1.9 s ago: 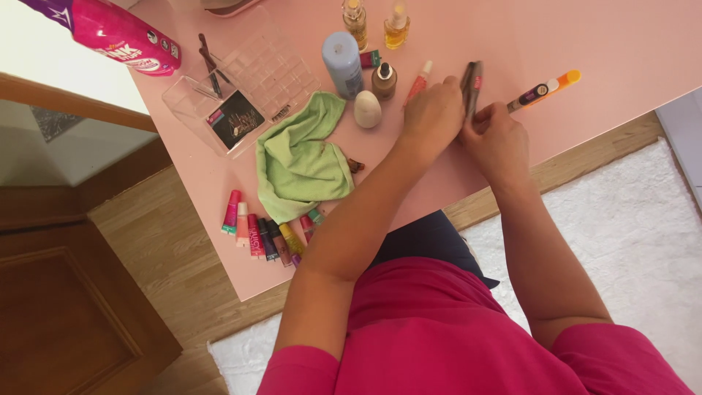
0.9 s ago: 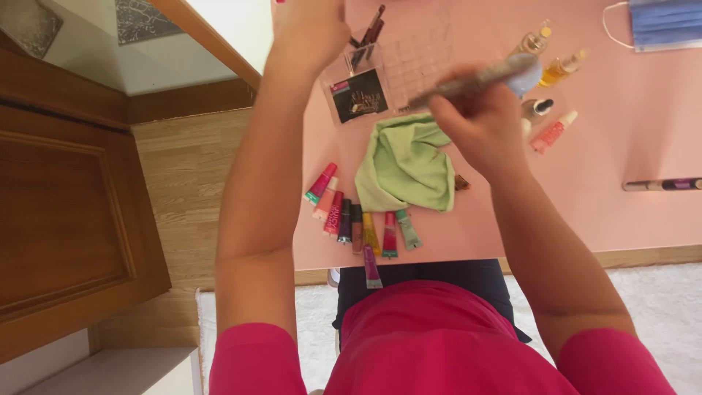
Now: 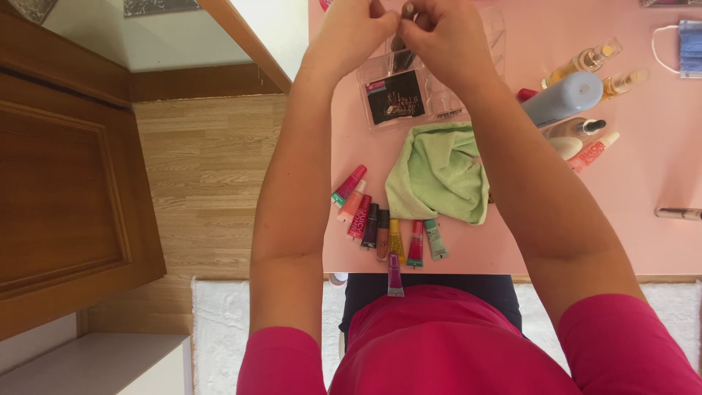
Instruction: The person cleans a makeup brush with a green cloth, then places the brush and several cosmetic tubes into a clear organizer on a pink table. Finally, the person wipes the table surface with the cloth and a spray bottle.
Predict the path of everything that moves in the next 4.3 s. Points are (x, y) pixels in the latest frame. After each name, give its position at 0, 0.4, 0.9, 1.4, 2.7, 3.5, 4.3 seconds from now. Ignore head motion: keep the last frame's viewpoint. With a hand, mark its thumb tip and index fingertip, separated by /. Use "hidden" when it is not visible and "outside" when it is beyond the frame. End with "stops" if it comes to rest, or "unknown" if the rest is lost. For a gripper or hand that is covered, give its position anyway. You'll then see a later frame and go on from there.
dark makeup pencil: hidden (415, 26) (435, 25) (435, 25) hidden hidden hidden
black mascara tube: (682, 214) (682, 214) (682, 214) (700, 211) (354, 19) (349, 36) (358, 42)
slim white-capped cosmetic stick: outside outside outside outside (364, 15) hidden (368, 39)
orange mascara tube: outside outside outside outside (378, 18) (377, 43) (379, 38)
left hand: (383, 23)/(374, 29) (413, 2)/(395, 23) (578, 105)/(570, 117) outside (366, 32)/(363, 32) (356, 46)/(369, 31) (351, 31)/(348, 34)
right hand: (406, 26)/(406, 39) (441, 57)/(433, 39) outside outside (378, 39)/(380, 37) (368, 29)/(371, 40) (416, 47)/(409, 53)

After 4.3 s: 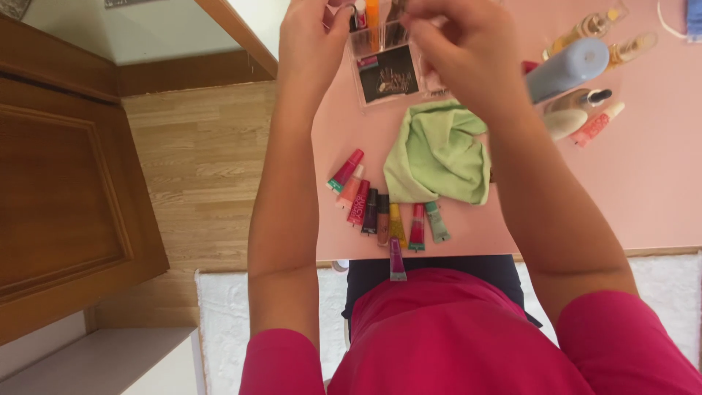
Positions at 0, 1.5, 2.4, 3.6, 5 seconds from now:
pink tube with teal end: (346, 170) (386, 47) (393, 33) (408, 36) hidden
peach tube with white cap: (351, 187) (367, 158) (480, 2) hidden hidden
left hand: (345, 9)/(342, 12) (361, 49)/(363, 64) (363, 42)/(371, 46) (377, 45)/(385, 55) (329, 93)/(338, 83)
right hand: (415, 22)/(408, 29) (391, 159)/(391, 155) (473, 9)/(497, 30) (471, 7)/(496, 25) unknown

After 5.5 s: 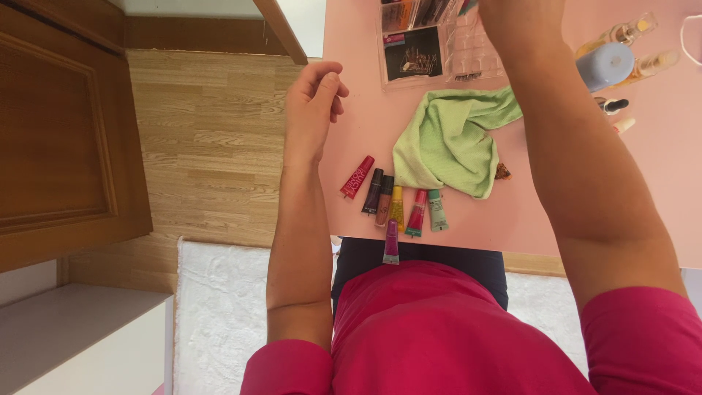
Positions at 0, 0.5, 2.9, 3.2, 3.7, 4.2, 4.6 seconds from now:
red patterned tube: (358, 177) (358, 177) (519, 4) (511, 9) stops
purple tube: (392, 242) (392, 242) (387, 191) (454, 48) (499, 24) (483, 16) (479, 19)
left hand: (333, 79)/(342, 70) (348, 101)/(352, 102) (400, 189)/(384, 189) (446, 47)/(446, 44) (482, 19)/(488, 19) (462, 15)/(463, 13) (465, 19)/(464, 16)

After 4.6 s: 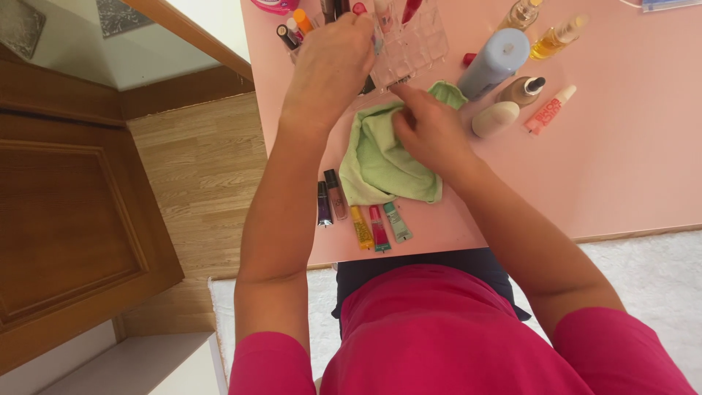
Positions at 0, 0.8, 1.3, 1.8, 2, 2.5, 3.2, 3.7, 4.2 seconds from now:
purple tube: (376, 39) (357, 48) stops
dark tube with black cap: (324, 204) (324, 204) (292, 191) (303, 174) (307, 171) (322, 128) (381, 39) (382, 43) (376, 48)
brown lip gloss with black cap: (335, 194) (335, 194) (318, 185) (424, 28) (430, 12) (418, 10) stops
left hand: (365, 42)/(363, 40) (317, 193)/(308, 185) (303, 187)/(291, 191) (313, 171)/(306, 174) (317, 171)/(309, 174) (339, 132)/(336, 122) (368, 49)/(377, 48) (370, 47)/(388, 34) (362, 50)/(370, 41)
right hand: (403, 117)/(392, 88) (376, 120)/(364, 106) (321, 190)/(334, 181) (437, 27)/(429, 35) outside/(458, 28) (434, 38)/(425, 30) (439, 173)/(430, 171) (420, 188)/(412, 185) (406, 107)/(402, 68)

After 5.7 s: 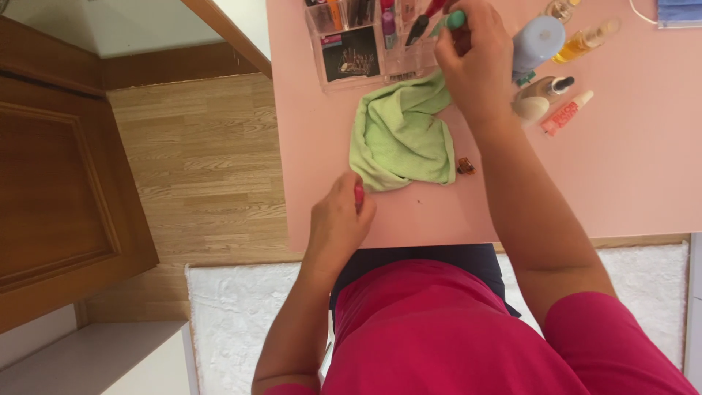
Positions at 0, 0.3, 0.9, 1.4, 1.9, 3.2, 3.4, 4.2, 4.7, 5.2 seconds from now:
mint green tube: (448, 23) (438, 18) (423, 25) stops
red tube with pink cap and teal end: (359, 195) (352, 160) (445, 84) (473, 17) outside outside outside (439, 25) stops
yellow tube: hidden hidden (415, 75) (391, 93) (384, 92) hidden hidden (348, 99) (353, 89) (380, 62)
left hand: (366, 198)/(358, 193) (360, 159)/(357, 141) (440, 56)/(432, 57) (408, 86)/(408, 83) (399, 87)/(402, 80) (396, 82)/(396, 71) (385, 81)/(381, 73) (334, 45)/(353, 43) (358, 86)/(349, 60) (383, 67)/(380, 40)
right hand: (450, 32)/(451, 19) (438, 31)/(441, 20) (430, 99)/(424, 79) (459, 8)/(464, 3) (463, 17)/(458, 9) outside outside (379, 113)/(380, 101) (388, 124)/(386, 122) (416, 151)/(410, 147)

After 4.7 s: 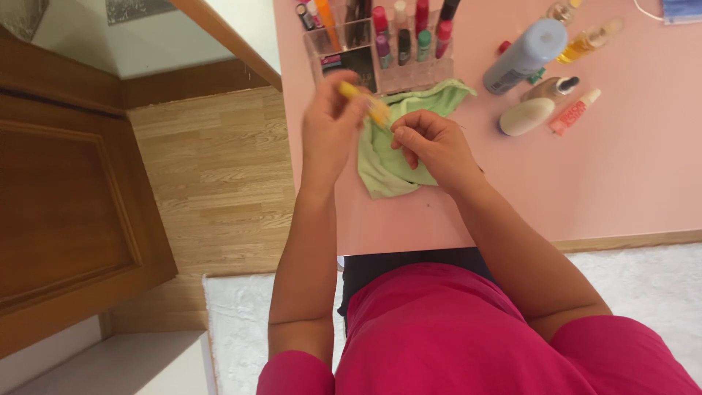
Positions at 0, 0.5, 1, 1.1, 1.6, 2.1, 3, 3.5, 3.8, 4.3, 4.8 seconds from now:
yellow tube: (363, 102) (389, 74) stops
foundation dropper bottle: (552, 91) (552, 91) (552, 91) (552, 91) (575, 91) outside (328, 54) (329, 67) (321, 59) stops
white roll-on deodorant: (526, 116) (526, 116) (526, 116) (526, 116) (526, 116) (526, 116) (526, 116) (526, 116) (526, 116) (526, 116) (445, 84)
left hand: (368, 99)/(358, 75) (391, 78)/(387, 54) (414, 98)/(418, 72) (432, 109)/(438, 83) (490, 124)/(497, 98) (398, 114)/(400, 92) (320, 96)/(310, 78) (324, 93)/(321, 77) (348, 76)/(301, 51) (325, 82)/(290, 54) (310, 99)/(304, 81)
right hand: (398, 134)/(395, 132) (426, 159)/(420, 154) (604, 112)/(607, 108) (596, 111)/(601, 100) (561, 109)/(581, 83) outside (339, 64)/(320, 39) (329, 64)/(341, 48) (400, 49)/(384, 31) (525, 135)/(549, 97) (424, 105)/(432, 72)

